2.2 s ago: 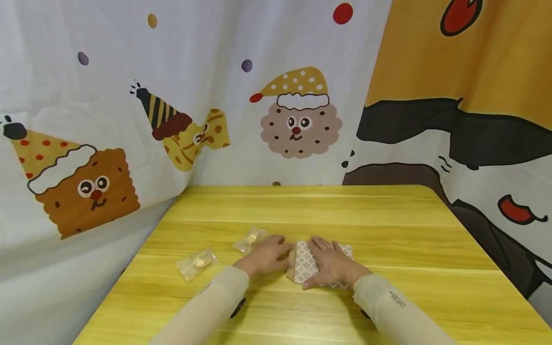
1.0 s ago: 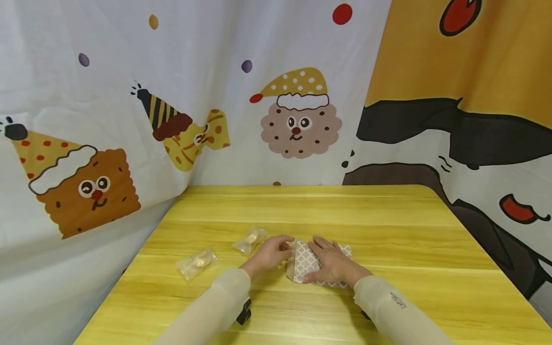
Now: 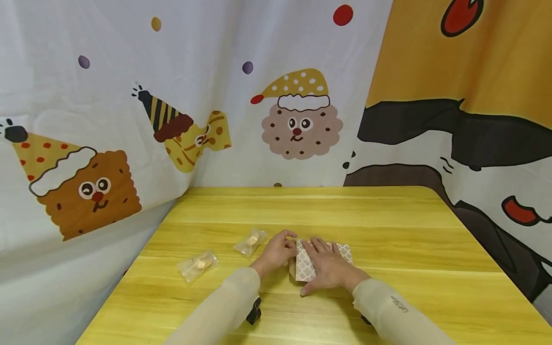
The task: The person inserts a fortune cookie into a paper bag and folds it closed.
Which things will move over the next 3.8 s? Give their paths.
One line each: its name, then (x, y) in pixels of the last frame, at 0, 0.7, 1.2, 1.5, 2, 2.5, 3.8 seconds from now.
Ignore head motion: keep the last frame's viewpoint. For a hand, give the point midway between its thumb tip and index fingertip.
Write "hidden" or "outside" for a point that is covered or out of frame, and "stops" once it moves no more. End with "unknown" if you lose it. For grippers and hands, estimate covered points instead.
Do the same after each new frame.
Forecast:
left hand: (299, 245) (298, 241) (295, 254) (298, 259) (300, 247) (296, 256) (244, 240)
right hand: (304, 266) (303, 264) (307, 255) (305, 255) (306, 255) (311, 259) (312, 261)

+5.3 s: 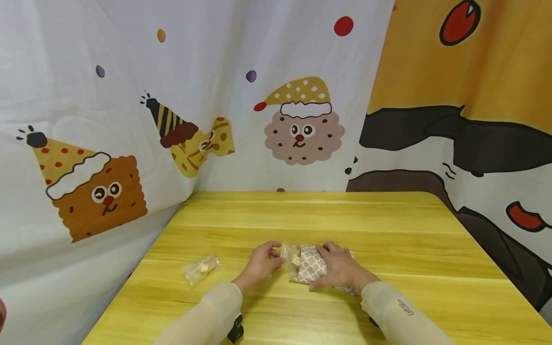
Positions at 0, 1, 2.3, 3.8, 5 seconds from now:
fortune cookie in clear wrapper: (202, 269) (202, 269) (228, 259) (294, 259) hidden
left hand: (285, 253) (301, 265) (226, 262) (297, 258) (299, 259)

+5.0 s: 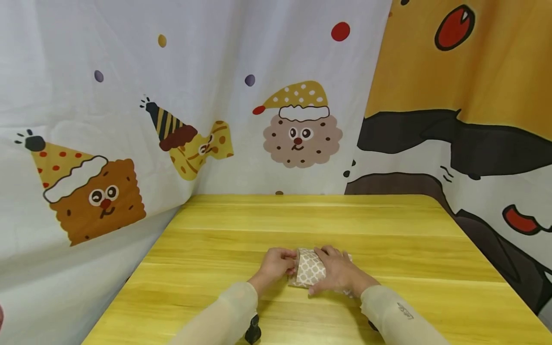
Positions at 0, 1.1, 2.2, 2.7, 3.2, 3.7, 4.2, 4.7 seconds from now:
patterned brown paper bag: (322, 270) (302, 222) (304, 239) (302, 247) (303, 252) (303, 253) (301, 240) (298, 242)
left hand: (297, 262) (303, 217) (301, 239) (294, 239) (291, 235) stops
right hand: (313, 269) (312, 225) (314, 241) (313, 235) (318, 233) (317, 233) (314, 238) (313, 243)

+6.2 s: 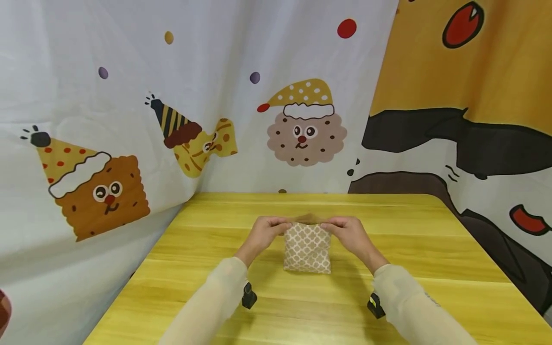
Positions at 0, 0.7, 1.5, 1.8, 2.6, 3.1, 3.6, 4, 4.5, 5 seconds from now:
patterned brown paper bag: (307, 245) (308, 264) (310, 265) (307, 263) (307, 268) (306, 267) (307, 267) (312, 266) (313, 271) (315, 274)
left hand: (293, 225) (292, 233) (293, 235) (303, 234) (305, 235) (305, 238) (307, 239) (311, 238) (309, 243) (294, 244)
right hand: (322, 226) (324, 232) (326, 235) (323, 234) (318, 238) (315, 238) (314, 237) (314, 239) (311, 243) (317, 245)

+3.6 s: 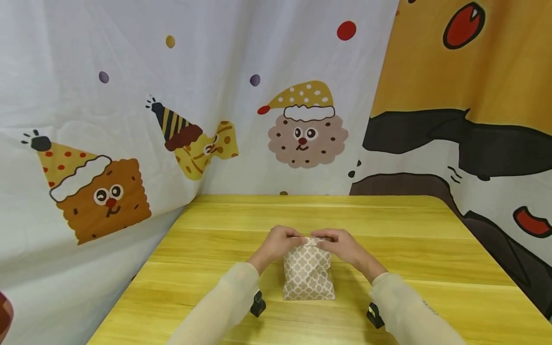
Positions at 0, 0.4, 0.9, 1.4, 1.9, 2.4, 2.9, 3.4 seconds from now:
patterned brown paper bag: (308, 269) (313, 269) (314, 274) (316, 277) (315, 278) (305, 275) (303, 267) hidden
left hand: (308, 242) (312, 241) (310, 246) (295, 247) (311, 246) (302, 244) (297, 239) unknown
right hand: (315, 239) (314, 242) (312, 245) (317, 247) (314, 247) (327, 251) (321, 241) unknown

